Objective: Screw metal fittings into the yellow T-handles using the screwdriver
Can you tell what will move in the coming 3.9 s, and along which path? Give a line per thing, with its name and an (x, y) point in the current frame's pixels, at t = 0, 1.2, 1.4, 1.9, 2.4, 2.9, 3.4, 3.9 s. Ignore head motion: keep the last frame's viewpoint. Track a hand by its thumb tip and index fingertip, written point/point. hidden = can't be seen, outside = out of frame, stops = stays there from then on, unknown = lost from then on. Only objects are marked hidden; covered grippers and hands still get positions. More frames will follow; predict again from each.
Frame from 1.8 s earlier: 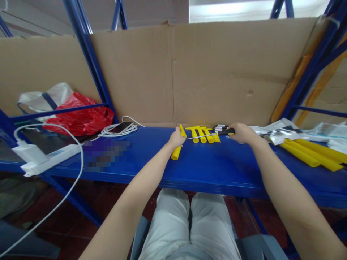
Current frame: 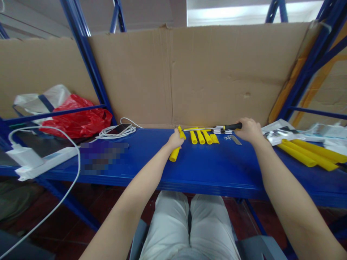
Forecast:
right hand: (235, 130)/(232, 125) (229, 134)/(232, 129) (228, 135)/(229, 130) (228, 130)/(230, 126) (229, 132)/(228, 127) (232, 130)/(231, 126) (229, 131)/(229, 127) (229, 134)/(231, 129)

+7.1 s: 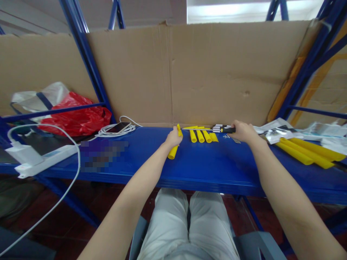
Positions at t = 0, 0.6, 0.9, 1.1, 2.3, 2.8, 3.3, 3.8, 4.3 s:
black and yellow screwdriver: (222, 130) (222, 132) (222, 132) (222, 132) (222, 134) (222, 137) stops
right hand: (229, 133)/(229, 129) (228, 135)/(228, 131) (229, 136)/(227, 132) (228, 136)/(227, 134) (228, 140)/(228, 137) (227, 142)/(228, 141) (227, 142)/(228, 141) (227, 144)/(229, 143) (228, 144)/(229, 144)

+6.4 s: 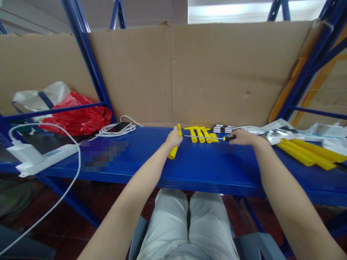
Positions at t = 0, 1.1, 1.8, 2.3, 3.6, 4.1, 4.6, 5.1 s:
yellow T-handle: (176, 142) (186, 142) (184, 141) (184, 135) hidden (184, 117) (182, 132) (188, 136)
black and yellow screwdriver: (224, 139) (211, 142) stops
left hand: (180, 137)/(180, 131) (192, 139)/(195, 132) (189, 136)/(191, 128) (190, 127)/(190, 124) unknown
right hand: (230, 142)/(231, 143) (198, 136)/(197, 136) (195, 128)/(195, 131) (221, 128)/(219, 130) (233, 137)/(232, 139) (232, 138)/(231, 139) (218, 132)/(217, 135) (204, 134)/(207, 137)

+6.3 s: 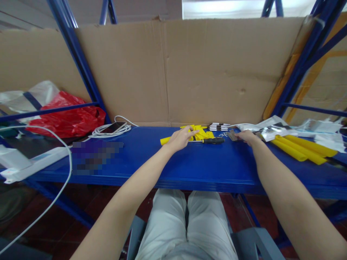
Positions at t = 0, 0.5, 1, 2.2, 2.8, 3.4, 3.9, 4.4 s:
small yellow plastic plate: hidden hidden hidden hidden hidden (206, 131) (215, 131) (212, 134)
left hand: (188, 136)/(199, 131) (187, 136)/(199, 132) (188, 137)/(199, 132) (191, 137)/(202, 133) (192, 138)/(201, 135) (186, 137)/(194, 132) (183, 135)/(189, 129) (184, 135)/(189, 130)
right hand: (233, 135)/(233, 136) (232, 135)/(234, 136) (231, 134)/(234, 135) (207, 135)/(194, 130) (208, 134)/(197, 133) (208, 133)/(204, 134) (215, 133)/(213, 132) (212, 134)/(213, 132)

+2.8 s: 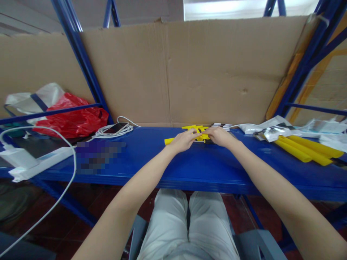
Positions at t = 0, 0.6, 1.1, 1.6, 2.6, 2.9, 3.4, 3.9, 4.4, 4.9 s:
yellow T-handle: (185, 137) (182, 137) (180, 136) (181, 136) (182, 138) (182, 138) (183, 137) (185, 135) (200, 127) (191, 118)
small yellow plastic plate: hidden (208, 131) (217, 131) (214, 134) stops
left hand: (193, 139)/(202, 135) (188, 137)/(195, 132) (185, 136)/(190, 130) (185, 135)/(191, 130) (188, 139)/(194, 133) (188, 139)/(193, 133) (188, 139)/(193, 131) (187, 137)/(193, 127) (191, 137)/(197, 125) (187, 129)/(189, 121)
right hand: (210, 134)/(199, 133) (209, 133)/(205, 134) (217, 133)/(215, 132) (214, 134)/(215, 132) (214, 137)/(211, 139) (213, 137)/(212, 139) (195, 127)/(194, 131) (196, 125)/(195, 127) (218, 116)/(214, 116) (223, 117)/(218, 117)

